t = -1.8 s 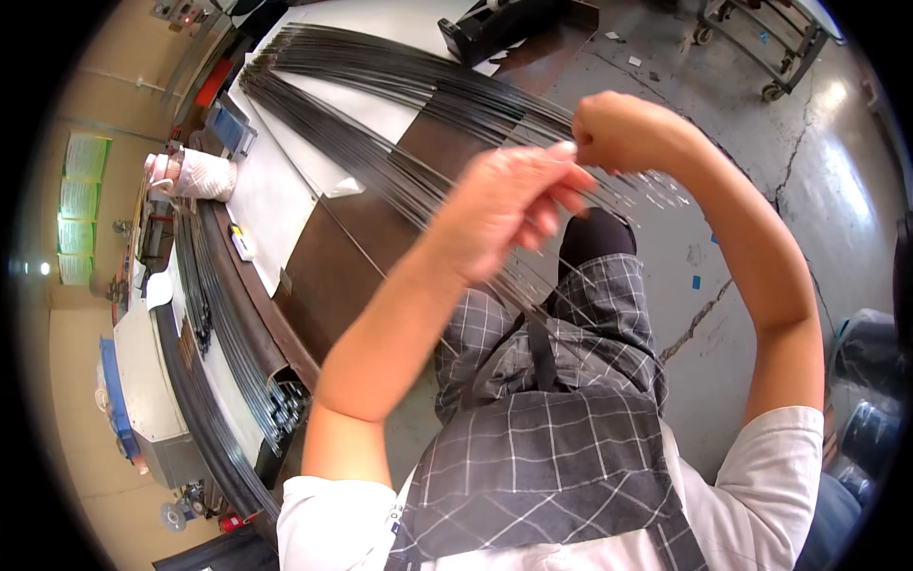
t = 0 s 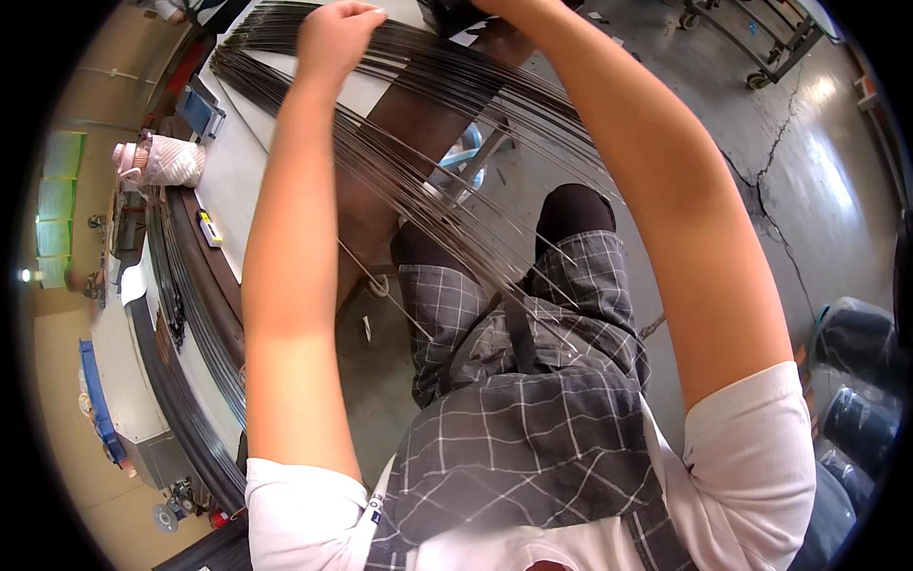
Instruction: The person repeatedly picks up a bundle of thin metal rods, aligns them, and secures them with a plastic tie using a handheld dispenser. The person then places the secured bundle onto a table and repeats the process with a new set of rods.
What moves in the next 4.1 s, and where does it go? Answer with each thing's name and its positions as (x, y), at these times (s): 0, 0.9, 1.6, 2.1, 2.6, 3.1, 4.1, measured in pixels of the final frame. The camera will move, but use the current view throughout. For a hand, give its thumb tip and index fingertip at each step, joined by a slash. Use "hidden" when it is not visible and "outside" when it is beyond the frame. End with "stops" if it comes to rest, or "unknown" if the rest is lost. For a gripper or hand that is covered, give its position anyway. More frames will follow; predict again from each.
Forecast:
thin metal rod: hidden (377, 129) (393, 141) (408, 155) (408, 156) (405, 158) (401, 164)
left hand: (378, 17)/(378, 22) (362, 185)/(369, 179) (427, 195)/(436, 198) (452, 195)/(462, 202) (451, 195)/(459, 201) (460, 192)/(466, 190) (440, 205)/(454, 212)
right hand: outside (409, 138)/(409, 136) (415, 155)/(429, 153) (413, 171)/(425, 173) (412, 171)/(422, 173) (411, 172)/(421, 174) (407, 172)/(414, 175)

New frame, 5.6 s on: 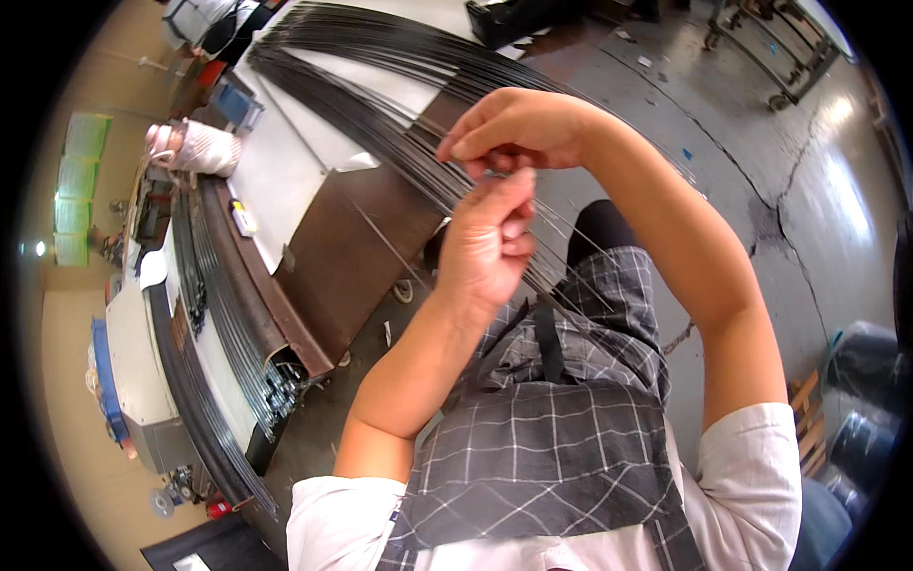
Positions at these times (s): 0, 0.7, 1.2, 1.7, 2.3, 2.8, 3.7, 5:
thin metal rod: (435, 137) (516, 90) hidden hidden hidden hidden hidden hidden
left hand: (516, 174)/(514, 182) (422, 75)/(434, 72) outside/(484, 8) outside (503, 3)/(503, 5) (476, 7)/(469, 10) (444, 7)/(436, 10) (564, 250)/(566, 253)
right hand: (461, 152)/(451, 163) (590, 117)/(613, 106) outside outside outside outside (526, 0)/outside (523, 207)/(531, 212)

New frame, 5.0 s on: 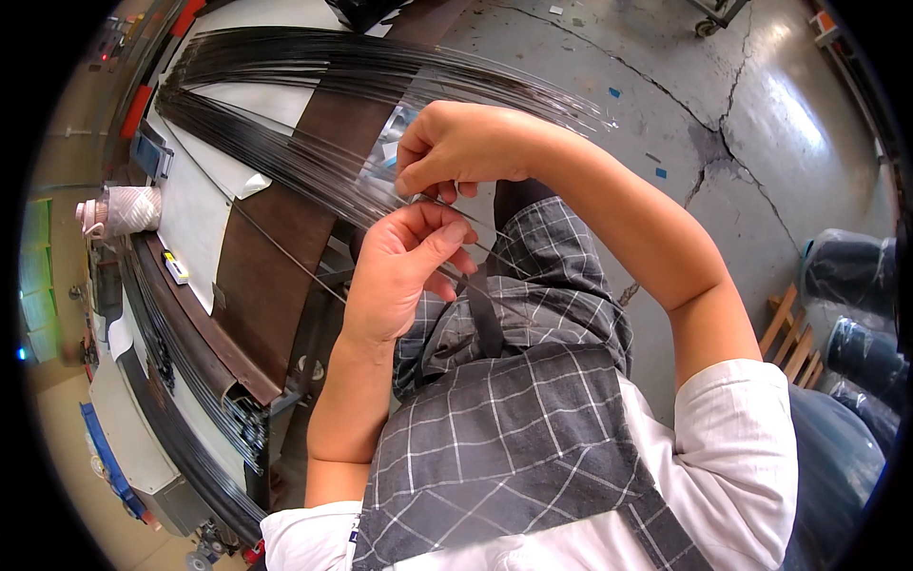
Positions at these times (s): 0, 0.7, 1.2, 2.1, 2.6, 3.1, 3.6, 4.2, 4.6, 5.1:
thin metal rod: (379, 176) (378, 172) (374, 173) (365, 182) (366, 187) (361, 201) (323, 157) (392, 89) hidden hidden
left hand: (457, 224)/(463, 225) (455, 219)/(460, 223) (453, 215)/(454, 219) (441, 241)/(448, 246) (440, 243)/(449, 246) (442, 248)/(447, 237) (443, 217)/(458, 215) (402, 136)/(439, 141) (303, 16)/(311, 14) outside
right hand: (403, 189)/(418, 191) (401, 187)/(414, 190) (397, 188)/(410, 191) (386, 198)/(406, 198) (384, 195)/(398, 208) (387, 208)/(386, 219) (378, 183)/(372, 189) (477, 104)/(492, 96) (417, 40)/(441, 28) outside

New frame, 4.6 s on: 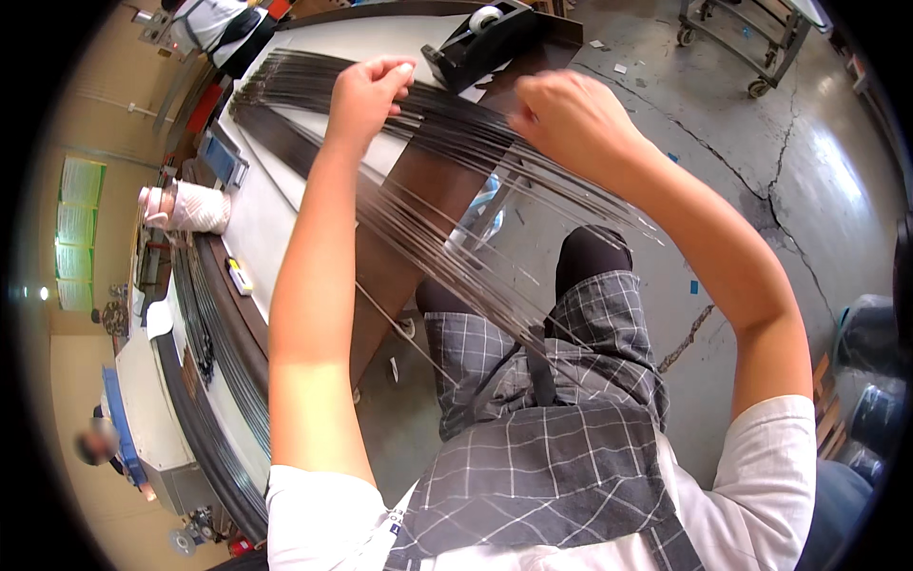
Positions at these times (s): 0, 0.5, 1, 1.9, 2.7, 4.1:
left hand: (407, 66)/(414, 65) (443, 45)/(438, 46) (429, 53)/(423, 56) (490, 266)/(492, 270) (495, 267)/(496, 270) (476, 260)/(498, 285)
right hand: (517, 115)/(538, 106) (475, 15)/(483, 21) (477, 11)/(481, 15) (467, 234)/(481, 228) (449, 231)/(458, 235) (442, 233)/(460, 236)

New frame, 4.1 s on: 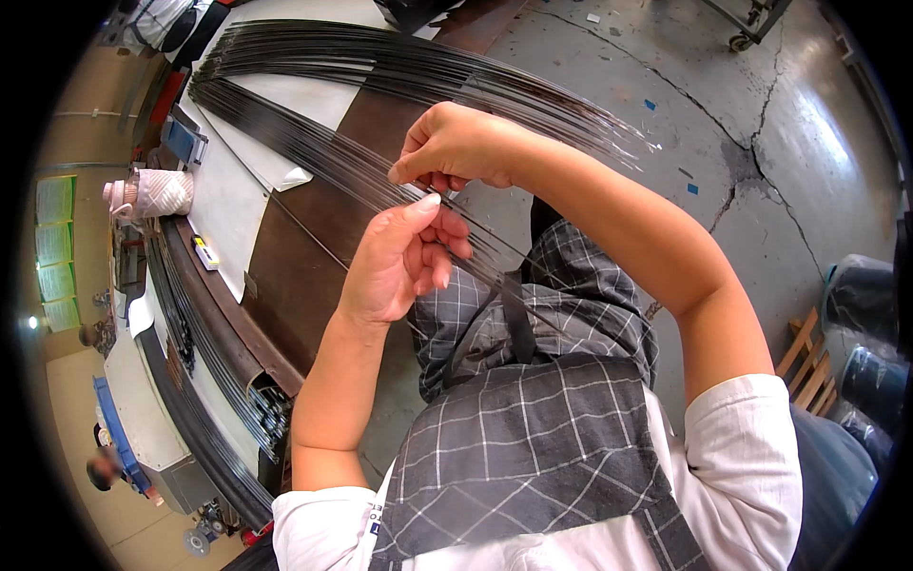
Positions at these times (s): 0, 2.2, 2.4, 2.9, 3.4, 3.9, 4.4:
thin metal rod: hidden hidden hidden hidden hidden (418, 183) (429, 206)
left hand: (429, 202)/(456, 228) outside outside outside (356, 36)/(350, 39) (378, 198)/(383, 200) (495, 277)/(497, 284)
right hand: (393, 177)/(414, 179) (429, 25)/(449, 13) outside outside outside (470, 203)/(487, 195) (462, 224)/(480, 230)

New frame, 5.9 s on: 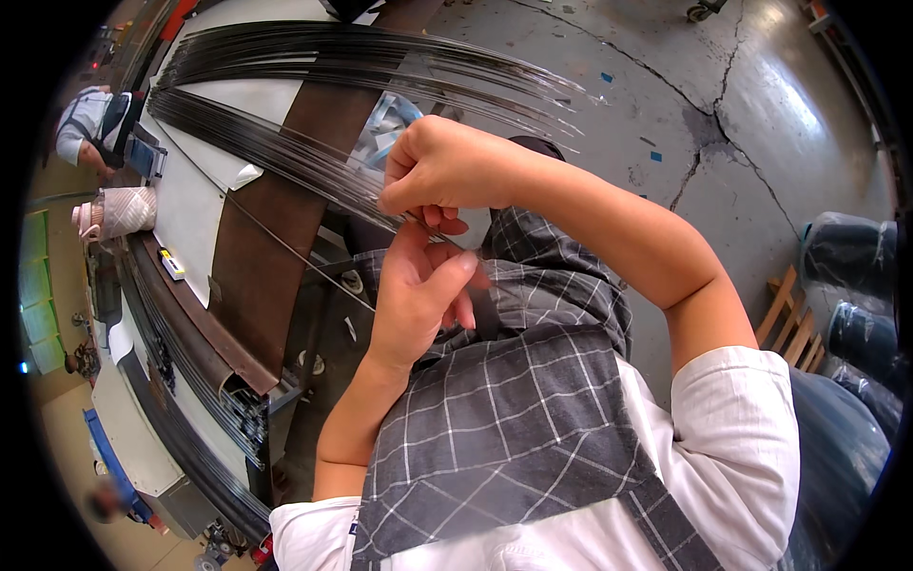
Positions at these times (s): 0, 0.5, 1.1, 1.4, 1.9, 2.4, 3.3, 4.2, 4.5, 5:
thin metal rod: (369, 194) (368, 198) (363, 201) (353, 205) (354, 149) (403, 70) hidden hidden hidden hidden
left hand: (462, 256)/(461, 231) (451, 256)/(462, 270) (459, 261)/(474, 266) (459, 256)/(481, 250) (492, 196)/(501, 207) (402, 149)/(434, 168) outside (256, 42)/(262, 40) (234, 136)/(245, 125) (327, 185)/(338, 182)
right hand: (393, 205)/(413, 206) (390, 205)/(411, 209) (383, 213)/(389, 223) (381, 211)/(375, 230) (389, 172)/(393, 182) (477, 107)/(505, 95) outside (317, 16)/(323, 5) (340, 145)/(338, 137) (358, 134)/(368, 124)

